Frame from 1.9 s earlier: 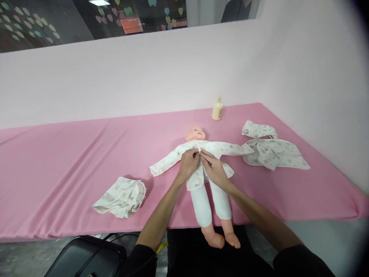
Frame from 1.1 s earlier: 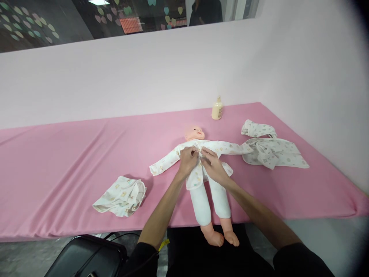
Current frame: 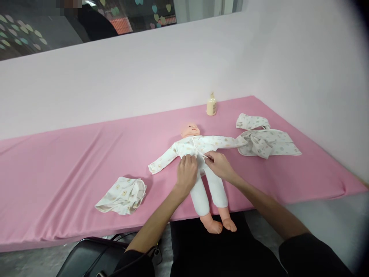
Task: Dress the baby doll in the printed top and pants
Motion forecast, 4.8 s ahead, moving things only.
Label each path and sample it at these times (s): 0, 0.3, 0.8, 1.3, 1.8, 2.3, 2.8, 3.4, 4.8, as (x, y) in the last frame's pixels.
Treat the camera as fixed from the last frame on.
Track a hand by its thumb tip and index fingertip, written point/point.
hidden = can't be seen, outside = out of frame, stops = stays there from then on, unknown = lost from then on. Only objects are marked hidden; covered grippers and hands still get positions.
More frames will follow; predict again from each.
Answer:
left hand: (190, 164)/(194, 162) (192, 160)/(195, 155) (198, 160)/(199, 156) (198, 160)/(200, 161) (197, 160)/(200, 162) (198, 160)/(200, 162) (198, 159)/(201, 161) (196, 159)/(200, 164) (195, 155)/(197, 163)
right hand: (208, 159)/(210, 164) (207, 157)/(204, 160) (204, 155)/(202, 160) (204, 159)/(199, 158) (205, 162)/(199, 156) (205, 159)/(199, 154) (201, 155)/(200, 155) (203, 163)/(197, 156) (204, 165)/(197, 154)

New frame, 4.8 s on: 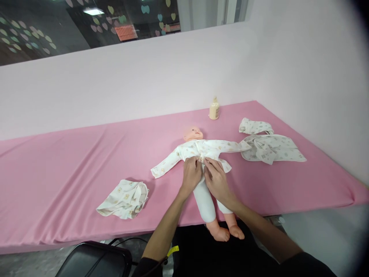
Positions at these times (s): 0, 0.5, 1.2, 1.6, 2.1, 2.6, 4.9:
baby doll: (204, 168) (204, 168) (203, 168) (193, 155) stops
printed baby top: (201, 152) (200, 155) (199, 157) (190, 146) (186, 151) stops
printed baby pants: (126, 199) (126, 199) (124, 191) (138, 167) (159, 189) (215, 215) (203, 228)
left hand: (199, 159)/(201, 168) (196, 166)/(196, 165) (127, 198)/(125, 196) (139, 170)/(141, 172) (154, 162)/(157, 171) (144, 162)/(155, 150) (258, 224)/(251, 214)
right hand: (208, 169)/(201, 158) (211, 170)/(206, 161) (214, 187)/(217, 170) (203, 169)/(205, 156) (179, 169)/(182, 166) (248, 106)/(245, 94) (230, 194)/(241, 204)

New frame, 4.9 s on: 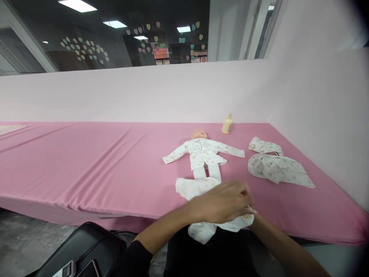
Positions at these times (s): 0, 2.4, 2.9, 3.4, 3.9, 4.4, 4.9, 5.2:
printed baby pants: (209, 209) (218, 185) (216, 193) (214, 201) (209, 216) (197, 222) (205, 213) (206, 214)
left hand: (255, 214)/(250, 209) (207, 179)/(211, 174) unknown

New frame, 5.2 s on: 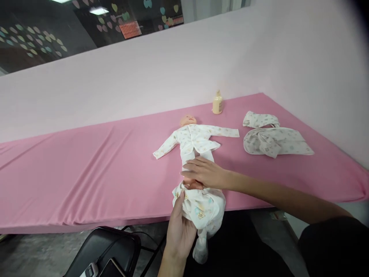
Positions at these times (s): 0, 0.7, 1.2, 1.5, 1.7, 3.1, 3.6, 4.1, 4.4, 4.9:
printed baby pants: (202, 209) (201, 208) (198, 203) (195, 201) (195, 203) (192, 202) (193, 202) (193, 201) (192, 198) (194, 188)
left hand: (185, 191)/(190, 182) (188, 190)/(192, 184) (198, 193)/(189, 184) (194, 190)/(187, 184) (190, 187)/(185, 180) (184, 190)/(188, 181) (197, 198)/(194, 184) (196, 202)/(194, 188) (193, 196)/(194, 192) (191, 196)/(183, 188)
right hand: (193, 179)/(183, 176) (198, 184)/(191, 187) (199, 182)/(195, 187) (196, 184)/(192, 190) (196, 195)/(191, 189) (190, 205)/(187, 201) (196, 198)/(198, 199) (194, 196)/(186, 190) (194, 191)/(188, 188) (194, 171)/(193, 168)

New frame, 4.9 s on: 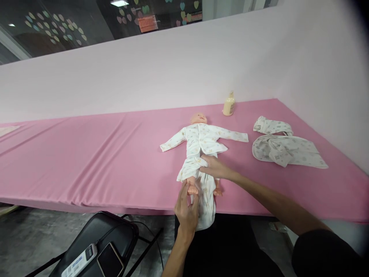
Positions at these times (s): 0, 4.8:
printed baby pants: (199, 186) (188, 185)
left hand: (196, 193)/(188, 185) (166, 216)/(171, 211)
right hand: (201, 169)/(199, 166) (182, 186)/(178, 181)

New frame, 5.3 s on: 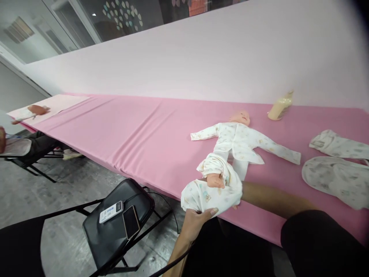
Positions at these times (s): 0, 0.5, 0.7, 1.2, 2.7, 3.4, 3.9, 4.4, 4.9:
baby doll: (233, 148) (233, 147) (236, 147) (242, 151) (236, 148) stops
printed baby pants: (213, 189) (207, 188) (209, 189) (223, 210) (221, 197) (213, 196) (216, 198) (218, 200) (222, 197)
left hand: (214, 209)/(206, 191) (194, 192)/(196, 183) (195, 189)/(200, 182) (215, 207)/(220, 199) (227, 198)/(219, 185) (218, 196)/(211, 185) (223, 201)/(211, 185) (228, 202)/(216, 186) (232, 204)/(221, 187)

